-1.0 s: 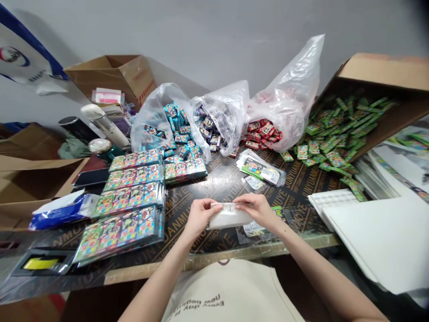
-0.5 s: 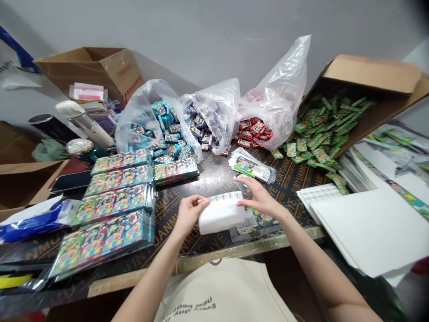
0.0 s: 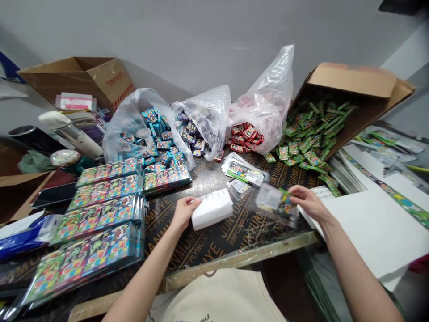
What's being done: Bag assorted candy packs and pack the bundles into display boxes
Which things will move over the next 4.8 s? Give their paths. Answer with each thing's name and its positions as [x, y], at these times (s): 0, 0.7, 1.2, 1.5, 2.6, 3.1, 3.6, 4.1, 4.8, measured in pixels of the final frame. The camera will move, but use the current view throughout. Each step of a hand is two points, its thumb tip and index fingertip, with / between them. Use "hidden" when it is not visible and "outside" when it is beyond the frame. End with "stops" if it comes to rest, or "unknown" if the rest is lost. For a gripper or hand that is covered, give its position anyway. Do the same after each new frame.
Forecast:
white label sheet: [212, 209] [242, 212] stops
clear bag with green printed card: [276, 205] [261, 213] stops
clear bag with green printed card: [244, 173] [240, 169] [204, 186] [171, 238] [186, 238] [197, 216] [196, 239] [193, 246] [196, 248]
left hand: [204, 201]/[201, 203] [229, 205]/[228, 196] [199, 201]/[189, 187] [185, 214]/[198, 209] [184, 214]/[180, 230] [194, 223]/[197, 209] [186, 213]/[192, 213] [192, 219]/[193, 217] [195, 231]/[199, 228]
right hand: [286, 199]/[286, 195] [245, 183]/[249, 169] [226, 184]/[223, 177] [194, 204]/[192, 193] [193, 208]/[193, 209] [202, 210]/[201, 201] [208, 207]/[206, 206] [206, 215]/[203, 212] [214, 222]/[209, 220]

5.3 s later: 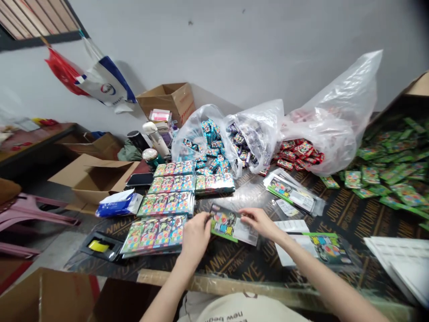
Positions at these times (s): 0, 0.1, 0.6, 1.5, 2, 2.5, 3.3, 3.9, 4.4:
blue candy pack: hidden hidden hidden [247, 205] [264, 217] [254, 230] [256, 220] hidden hidden
left hand: [213, 221]/[215, 216] [218, 227]/[219, 219] [246, 246]/[240, 213] [245, 202]/[247, 203] [244, 219]/[243, 211] [258, 232]/[261, 224] [240, 238]/[237, 205] [238, 244]/[239, 215] [238, 246]/[240, 214]
right hand: [241, 219]/[238, 215] [230, 198]/[228, 190] [209, 162]/[217, 154] [250, 225]/[246, 206] [264, 230]/[264, 204] [258, 249]/[253, 212] [260, 238]/[265, 204] [240, 153]/[242, 149] [245, 176]/[243, 170]

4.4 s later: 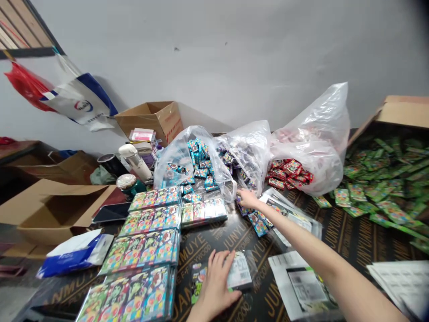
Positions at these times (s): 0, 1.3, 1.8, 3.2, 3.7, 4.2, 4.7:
clear bag with green printed card: [223, 276] [224, 282] [234, 278] [231, 288] [231, 280] [239, 273] [233, 279]
dark purple candy pack: [243, 204] [262, 269] [263, 275] hidden hidden hidden hidden
red candy pack: hidden hidden hidden [257, 257] [267, 261] [266, 263] hidden
left hand: [237, 299]/[236, 253] [252, 277]/[240, 248] [242, 297]/[238, 248] [258, 251]/[257, 262] [243, 305]/[239, 253] [241, 288]/[234, 243] [233, 294]/[235, 256]
right hand: [238, 200]/[236, 194] [268, 288]/[260, 248] [271, 298]/[258, 253] [279, 261]/[264, 240] [273, 278]/[266, 250] [272, 288]/[269, 245] [327, 199]/[328, 196]

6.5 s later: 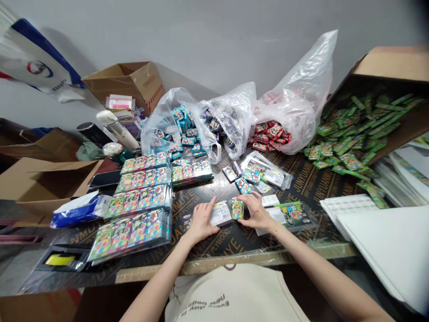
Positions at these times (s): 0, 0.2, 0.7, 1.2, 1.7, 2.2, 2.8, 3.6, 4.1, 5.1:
clear bag with green printed card: [209, 216] [213, 218] [228, 227] [228, 229] [231, 231] [234, 229] [233, 232] [230, 229] [212, 222] [209, 241]
left hand: [217, 230]/[216, 198] [220, 232]/[217, 199] [216, 204]/[221, 203] [221, 201]/[219, 201] [229, 205]/[228, 206] [226, 206]/[235, 204] [226, 207]/[230, 208] [224, 205]/[226, 203] [218, 244]/[232, 222] [213, 215]/[216, 213]
right hand: [242, 219]/[237, 200] [242, 228]/[234, 201] [228, 193]/[233, 185] [235, 198]/[233, 197] [237, 201]/[236, 203] [257, 197]/[256, 196] [255, 192]/[257, 195] [239, 189]/[237, 186] [249, 204]/[249, 204] [227, 211]/[223, 206]

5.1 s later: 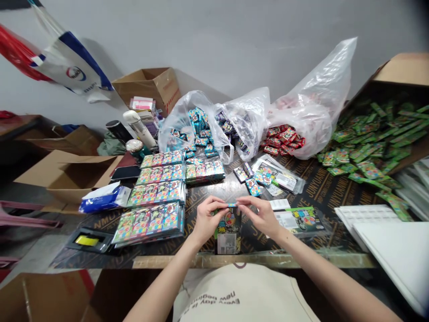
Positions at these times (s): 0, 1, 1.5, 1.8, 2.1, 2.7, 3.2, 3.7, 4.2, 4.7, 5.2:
clear bag with green printed card: [228, 230] [230, 225] [208, 169] [204, 168] stops
clear bag with green printed card: [279, 175] [279, 175] [278, 173] [280, 168] [233, 169] [226, 217] [227, 229] [228, 209] [227, 216] [227, 218] [229, 215]
left hand: [228, 210]/[230, 208] [230, 214]/[228, 207] [220, 174]/[226, 166] [221, 175]/[220, 164] [241, 185]/[238, 173] [232, 218]/[238, 206] [235, 220]/[241, 210] [226, 207]/[220, 220] [227, 209]/[227, 215] [231, 224]/[238, 212] [229, 212]/[232, 216]
right hand: [242, 207]/[237, 202] [242, 188]/[241, 181] [274, 185]/[279, 176] [289, 182]/[286, 175] [248, 202]/[242, 187] [236, 202]/[239, 187] [236, 218]/[231, 197] [232, 204]/[233, 199] [234, 193]/[234, 186] [242, 192]/[242, 187] [239, 191]/[239, 178]

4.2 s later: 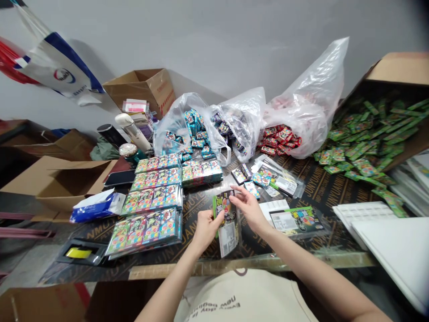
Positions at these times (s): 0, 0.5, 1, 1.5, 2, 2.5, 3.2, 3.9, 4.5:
clear bag with green printed card: [227, 222] [227, 225] [229, 220] [226, 207] [239, 218] [240, 231] [239, 233] [227, 214] [227, 219]
left hand: [227, 214]/[226, 220] [231, 230]/[238, 217] [228, 217]/[231, 221] [223, 210]/[224, 212] [225, 196]/[234, 195] [236, 214]/[236, 212] [233, 210]/[235, 212] [206, 207]/[208, 208] [237, 230]/[235, 206]
right hand: [233, 197]/[233, 190] [241, 196]/[241, 191] [238, 195]/[237, 181] [234, 226]/[232, 221] [253, 190]/[243, 196] [249, 210]/[245, 205] [244, 210]/[240, 212] [238, 214]/[235, 209] [207, 156]/[201, 150]

